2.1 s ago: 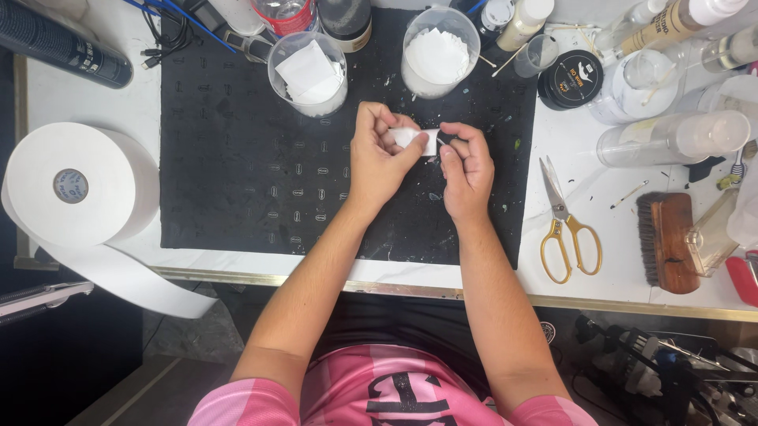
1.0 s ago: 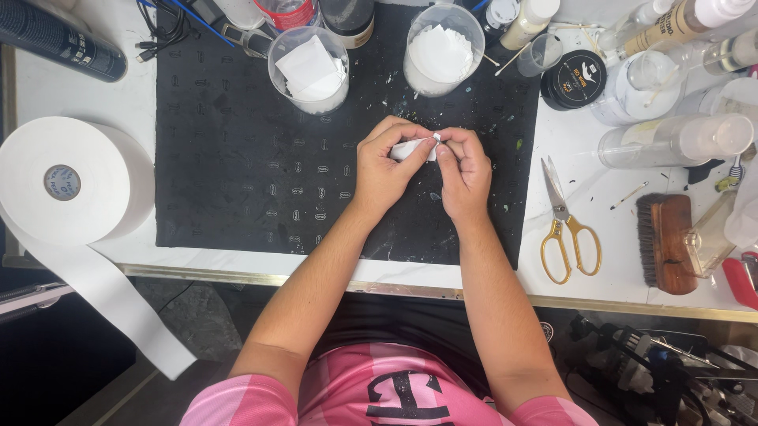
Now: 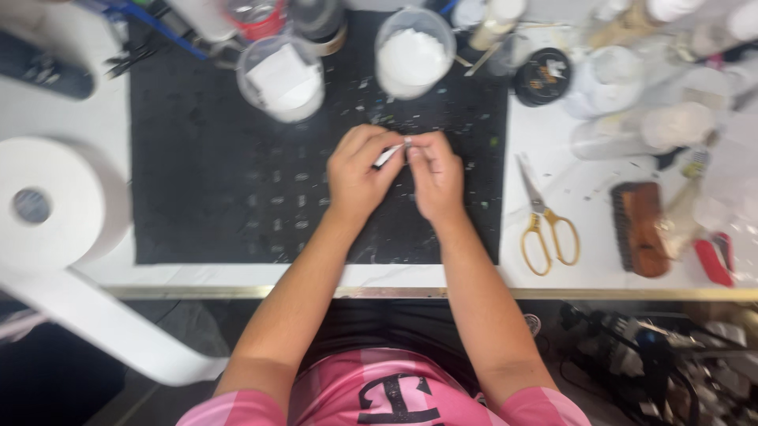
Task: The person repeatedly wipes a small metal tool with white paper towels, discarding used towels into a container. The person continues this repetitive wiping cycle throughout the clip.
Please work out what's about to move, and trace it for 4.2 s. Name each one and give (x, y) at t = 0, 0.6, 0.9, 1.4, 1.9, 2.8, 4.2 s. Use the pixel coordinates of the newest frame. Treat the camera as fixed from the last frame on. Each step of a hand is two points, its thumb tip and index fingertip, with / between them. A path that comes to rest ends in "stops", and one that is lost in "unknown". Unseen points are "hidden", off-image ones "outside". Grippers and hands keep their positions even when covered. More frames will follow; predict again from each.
small metal tool: hidden hidden hidden (433, 134) (417, 141) (433, 118) (392, 135)
white paper towel piece: (390, 154) (409, 158) (415, 156) (303, 102) hidden hidden hidden
left hand: (401, 149)/(395, 139) (421, 148)/(421, 140) (424, 148)/(423, 138) (300, 101)/(288, 100) (276, 86)/(258, 77) (403, 51)/(406, 47) (376, 141)/(368, 124)
right hand: (413, 148)/(407, 143) (422, 149)/(417, 142) (425, 142)/(419, 136) (438, 141)/(439, 135) (424, 144)/(423, 139) (437, 119)/(436, 118) (396, 135)/(388, 128)

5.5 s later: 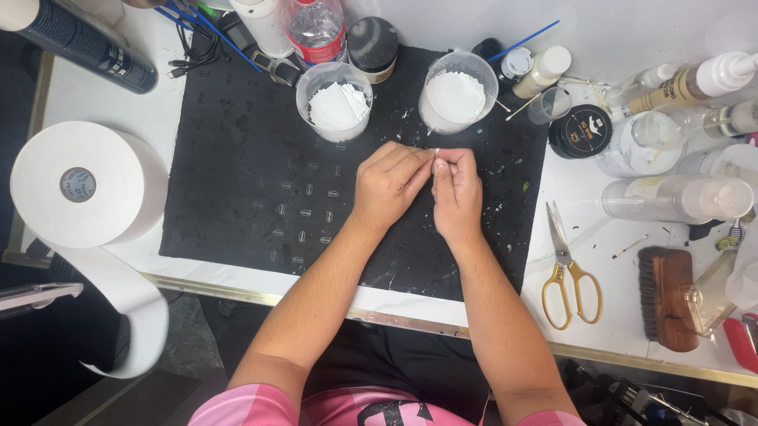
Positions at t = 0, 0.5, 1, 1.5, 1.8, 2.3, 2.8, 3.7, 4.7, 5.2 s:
small metal tool: hidden (433, 148) (460, 145) (471, 145) (447, 144) (446, 151) (448, 148) (436, 151) stops
white paper towel piece: (435, 155) (342, 96) hidden hidden hidden hidden hidden hidden hidden hidden
white paper towel piece: hidden hidden hidden (471, 82) (430, 147) (425, 154) (432, 152) (343, 98) hidden hidden
left hand: (431, 162)/(431, 152) (345, 98)/(330, 82) (456, 101)/(443, 77) (459, 94)/(454, 85) (440, 155)/(421, 139) (439, 155)/(436, 143) (439, 151)/(440, 139) (335, 94)/(325, 82) (345, 95)/(340, 89) (354, 94)/(344, 84)
right hand: (440, 160)/(436, 158) (437, 156)/(437, 148) (462, 153)/(466, 148) (474, 153)/(477, 148) (455, 157)/(455, 141) (450, 157)/(447, 151) (449, 156)/(448, 153) (442, 156)/(440, 148) stops

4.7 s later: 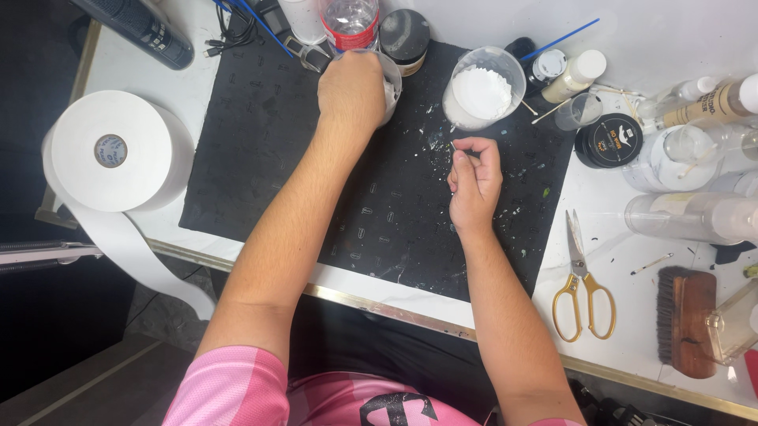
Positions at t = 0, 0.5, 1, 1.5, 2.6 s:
small metal tool: (454, 146) (453, 146) (512, 142) (510, 143) (468, 153)
white paper towel piece: hidden hidden hidden (511, 89) (444, 142)
left hand: (368, 83)/(365, 76) (378, 83)/(369, 73) (484, 85)/(481, 70) (499, 88)/(499, 79) (454, 155)/(443, 125)
right hand: (460, 153)/(458, 147) (461, 151)/(459, 146) (512, 149)/(514, 146) (512, 149)/(514, 147) (471, 160)/(472, 152)

